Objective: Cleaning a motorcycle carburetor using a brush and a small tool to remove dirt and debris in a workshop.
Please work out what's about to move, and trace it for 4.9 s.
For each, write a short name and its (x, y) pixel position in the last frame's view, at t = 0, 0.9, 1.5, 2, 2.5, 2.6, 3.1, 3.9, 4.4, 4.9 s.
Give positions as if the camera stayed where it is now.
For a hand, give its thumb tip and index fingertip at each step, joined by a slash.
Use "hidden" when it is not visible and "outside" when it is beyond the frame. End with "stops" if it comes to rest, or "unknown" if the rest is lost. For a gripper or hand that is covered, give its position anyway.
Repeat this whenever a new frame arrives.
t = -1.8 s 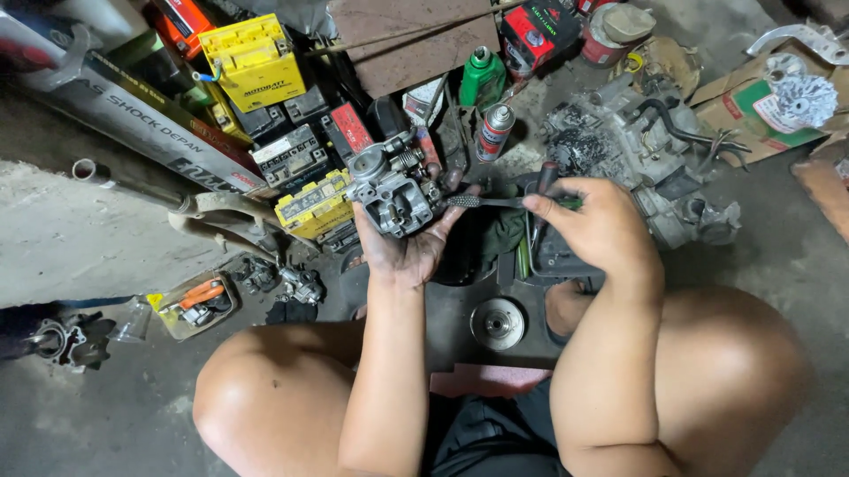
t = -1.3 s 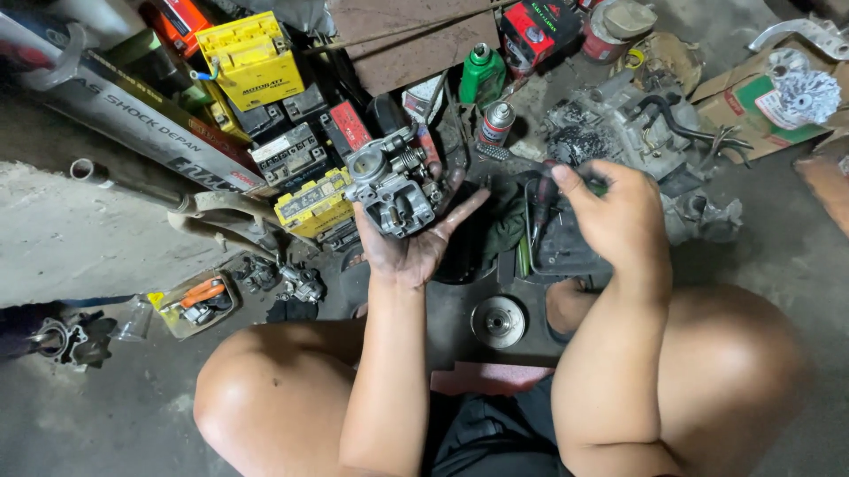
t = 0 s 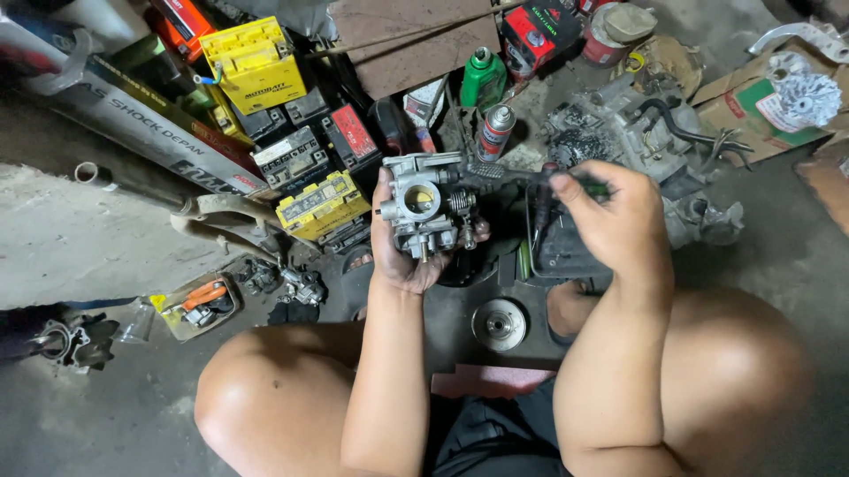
silver metal carburetor: (424, 205) (439, 220) (447, 225) (457, 231) (472, 249) (473, 254) (464, 250) (465, 237) stops
dark toothbrush with green grip: (540, 178) (535, 184) (528, 180) (517, 191) (533, 199) (518, 213) (527, 216) (531, 210) (537, 192) (529, 194)
left hand: (373, 163)/(447, 157) (393, 176)/(442, 180) (404, 183)/(450, 186) (421, 197)/(436, 205) (464, 261)/(462, 234) (466, 278)/(468, 238) (472, 271)/(465, 230) (479, 258)/(460, 220) (473, 255)/(450, 214) (478, 258)/(454, 214)
right hand: (558, 176)/(565, 187) (552, 183)/(563, 190) (545, 182)/(554, 188) (536, 185)/(549, 190) (541, 190)/(553, 197) (529, 201)/(543, 204) (542, 211)/(569, 204) (548, 212)/(576, 210) (558, 195)/(583, 200) (549, 196)/(570, 199)

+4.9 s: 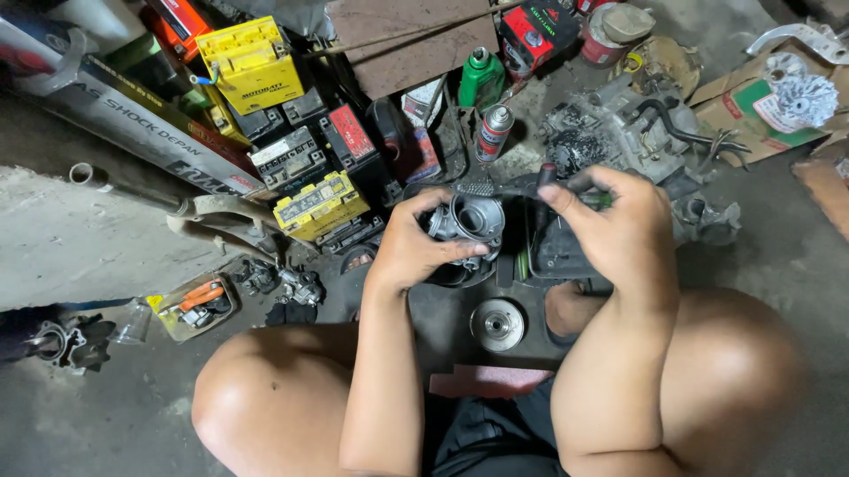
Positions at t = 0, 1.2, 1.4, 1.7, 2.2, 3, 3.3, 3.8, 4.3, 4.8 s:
silver metal carburetor: (466, 229) (463, 212) (467, 211) (464, 203) (457, 197) (438, 184) (441, 185) (451, 188) (457, 182) (458, 179)
dark toothbrush with green grip: (531, 192) (533, 200) (534, 196) (531, 194) (527, 198) (500, 194) (504, 189) (517, 196) (520, 184) (519, 194)
left hand: (479, 256)/(455, 212) (486, 245)/(452, 201) (490, 243)/(453, 201) (486, 234)/(453, 194) (479, 221)/(450, 181) (462, 205)/(430, 166) (466, 202)/(433, 166) (474, 192)/(449, 172) (480, 189)/(447, 164) (487, 185)/(443, 161)
right hand: (551, 194)/(571, 198) (550, 203)/(578, 205) (553, 199)/(578, 205) (556, 196)/(573, 206) (547, 200)/(566, 213) (502, 194)/(495, 185) (513, 193)/(507, 185) (525, 198)/(515, 190) (523, 186)/(519, 180) (523, 195)/(520, 192)

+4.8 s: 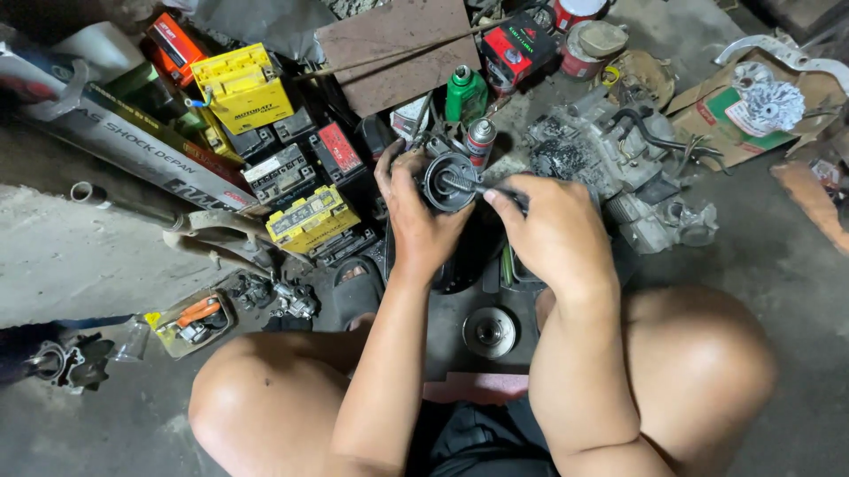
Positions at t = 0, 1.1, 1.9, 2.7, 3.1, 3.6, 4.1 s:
dark toothbrush with green grip: (499, 193) (494, 168) (495, 190) (500, 182) (496, 188) (500, 201) (500, 201)
left hand: (472, 188)/(431, 166) (473, 171)/(427, 158) (470, 177)/(432, 162) (466, 179)/(428, 164) (465, 180)/(430, 164) (470, 188)/(442, 168) (479, 185)/(438, 165)
right hand: (501, 193)/(501, 193) (488, 168)/(489, 165) (492, 191)/(494, 194) (497, 184)/(499, 189) (492, 189)/(495, 195) (500, 200)/(506, 201) (498, 200)/(496, 197)

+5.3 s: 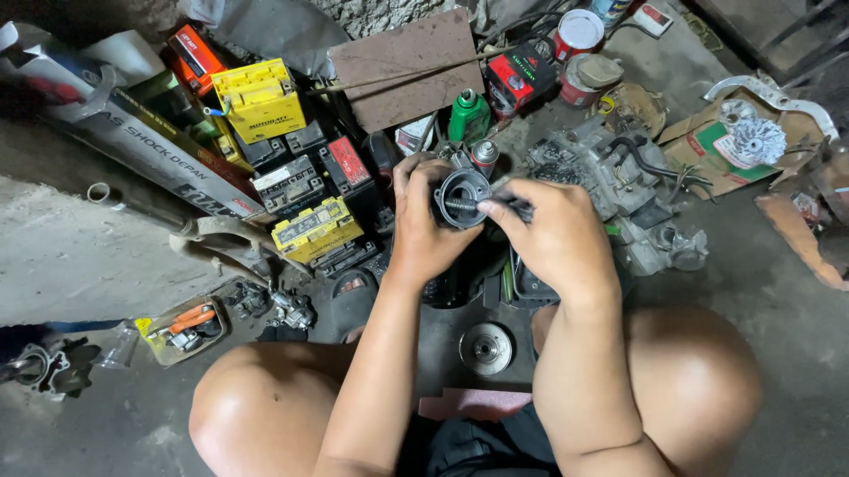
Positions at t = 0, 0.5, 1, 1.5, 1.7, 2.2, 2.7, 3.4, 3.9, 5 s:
dark toothbrush with green grip: (499, 207) (494, 193) (496, 202) (504, 187) (507, 203) (504, 189) (502, 183) (513, 205) (539, 184) (530, 171)
left hand: (482, 211)/(451, 179) (463, 201)/(433, 173) (466, 214)/(442, 175) (465, 223)/(449, 172) (466, 225)/(450, 175) (472, 225)/(454, 176) (470, 224)/(451, 175) (470, 223)/(448, 173) (475, 225)/(450, 175) (484, 241)/(463, 187)
right hand: (494, 209)/(496, 206) (487, 198)/(493, 188) (490, 209)/(497, 201) (498, 194)/(502, 189) (494, 209)/(497, 200) (494, 185)/(486, 184) (494, 182)/(484, 178) (506, 204)/(501, 200) (526, 184)/(521, 178) (517, 166)/(520, 165)

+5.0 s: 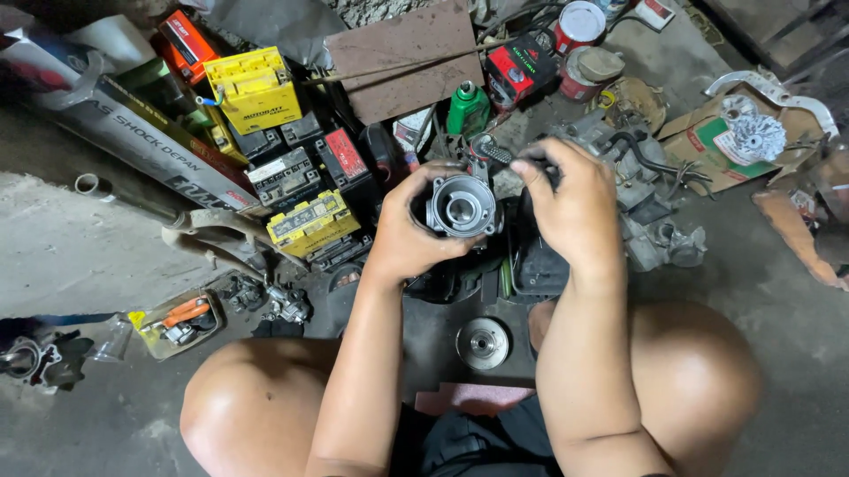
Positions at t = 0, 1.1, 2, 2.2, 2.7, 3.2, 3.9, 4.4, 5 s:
silver metal carburetor: (459, 207) (467, 209) (432, 208) (432, 212) (437, 212) (430, 212) (427, 208) (421, 203) (421, 203)
dark toothbrush with green grip: (531, 166) (540, 174) (535, 164) (512, 182) (511, 171) (529, 174) (531, 176) (520, 177) (515, 188)
left hand: (484, 237)/(462, 182) (489, 239)/(470, 184) (405, 193)/(438, 143) (400, 193)/(438, 150) (410, 194)/(455, 145) (401, 190)/(441, 148) (399, 159)/(442, 154) (391, 166)/(426, 174) (401, 165)/(433, 174)
right hand: (518, 161)/(521, 160) (536, 172)/(522, 163) (510, 181)/(506, 148) (483, 194)/(482, 157) (534, 167)/(489, 150) (508, 172)/(507, 162) (505, 178)/(512, 169) (497, 180)/(498, 173) (490, 189)/(492, 179)

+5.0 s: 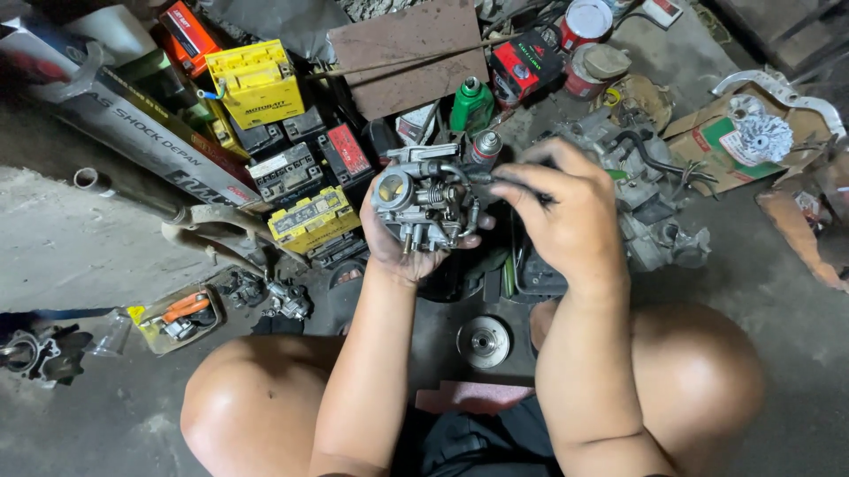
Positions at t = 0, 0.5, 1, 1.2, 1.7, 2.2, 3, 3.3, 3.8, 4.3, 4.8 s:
silver metal carburetor: (422, 200) (426, 206) (429, 205) (424, 201) (434, 203) (444, 206) (445, 216) (452, 221) (451, 221) (449, 225) (446, 227)
dark toothbrush with green grip: (517, 184) (506, 187) (503, 188) (516, 172) (519, 187) (522, 190) (526, 192) (517, 192) (522, 195) (525, 201) (536, 201)
left hand: (401, 160)/(434, 170) (408, 160)/(440, 174) (412, 163)/(443, 178) (408, 159)/(439, 175) (409, 154)/(437, 171) (411, 153)/(437, 173) (421, 183)/(443, 164) (430, 188)/(455, 165) (427, 189)/(452, 164) (430, 210)/(458, 168) (429, 213)/(462, 171)
right hand: (493, 186)/(494, 176) (485, 187)/(484, 177) (480, 189)/(478, 178) (494, 175)/(498, 167) (496, 189)/(498, 181) (497, 192)/(499, 183) (514, 190)/(507, 186) (503, 194)/(493, 184) (504, 197)/(511, 190) (509, 207)/(513, 199) (519, 204)/(525, 198)

